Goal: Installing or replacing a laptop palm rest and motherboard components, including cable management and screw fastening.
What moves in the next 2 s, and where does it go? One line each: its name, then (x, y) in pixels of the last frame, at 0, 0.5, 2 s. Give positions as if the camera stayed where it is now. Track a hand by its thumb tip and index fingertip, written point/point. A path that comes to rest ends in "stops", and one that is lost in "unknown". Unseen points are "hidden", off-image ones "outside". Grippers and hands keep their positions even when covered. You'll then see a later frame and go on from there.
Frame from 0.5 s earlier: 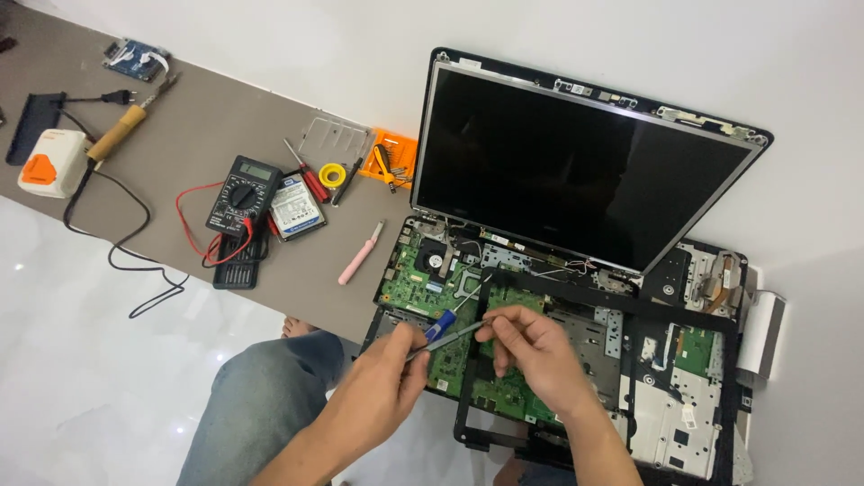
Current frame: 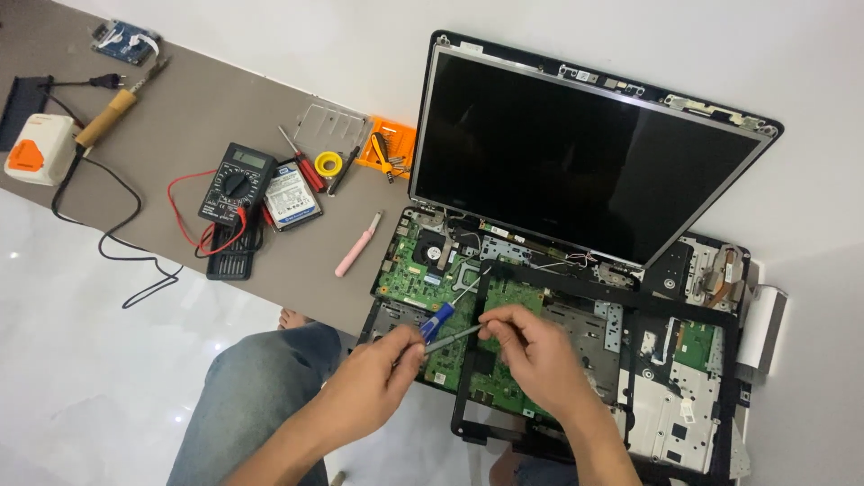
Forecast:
grey metal tweezers: (451, 339) (433, 305) (443, 291)
left hand: (418, 356)/(419, 360) (407, 320)/(415, 337) (415, 310)/(424, 325)
right hand: (491, 328)/(480, 323) (543, 262)/(542, 250) (525, 241)/(540, 245)

